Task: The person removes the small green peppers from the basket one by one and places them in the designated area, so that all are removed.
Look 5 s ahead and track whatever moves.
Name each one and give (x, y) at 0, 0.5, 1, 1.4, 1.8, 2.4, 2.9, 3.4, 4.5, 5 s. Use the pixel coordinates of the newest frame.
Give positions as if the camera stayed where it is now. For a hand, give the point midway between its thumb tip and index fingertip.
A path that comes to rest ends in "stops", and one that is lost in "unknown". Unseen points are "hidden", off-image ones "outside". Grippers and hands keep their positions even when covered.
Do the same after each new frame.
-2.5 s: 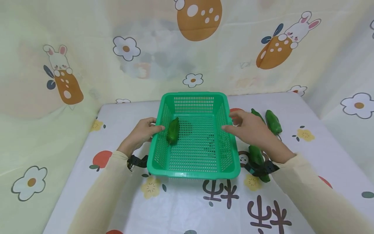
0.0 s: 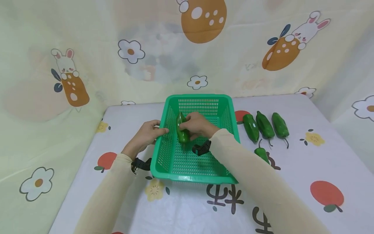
small green pepper: (183, 129) (199, 126) (214, 127) (223, 128) (234, 128) (253, 131) (266, 136) (275, 143) (281, 154) (282, 158)
right hand: (187, 126) (203, 122) (218, 122) (227, 122) (236, 123) (256, 125) (270, 131) (277, 138) (285, 148) (286, 152)

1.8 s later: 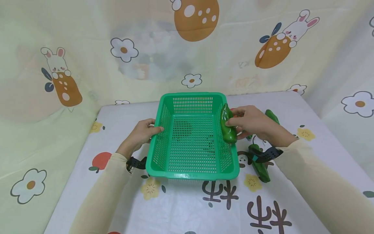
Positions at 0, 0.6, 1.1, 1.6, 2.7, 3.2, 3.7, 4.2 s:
small green pepper: (228, 125) (247, 128) (260, 133) (268, 139) (274, 150) (275, 154) (274, 156) (273, 158)
right hand: (230, 120) (250, 122) (263, 127) (271, 134) (278, 144) (279, 148) (277, 150) (276, 151)

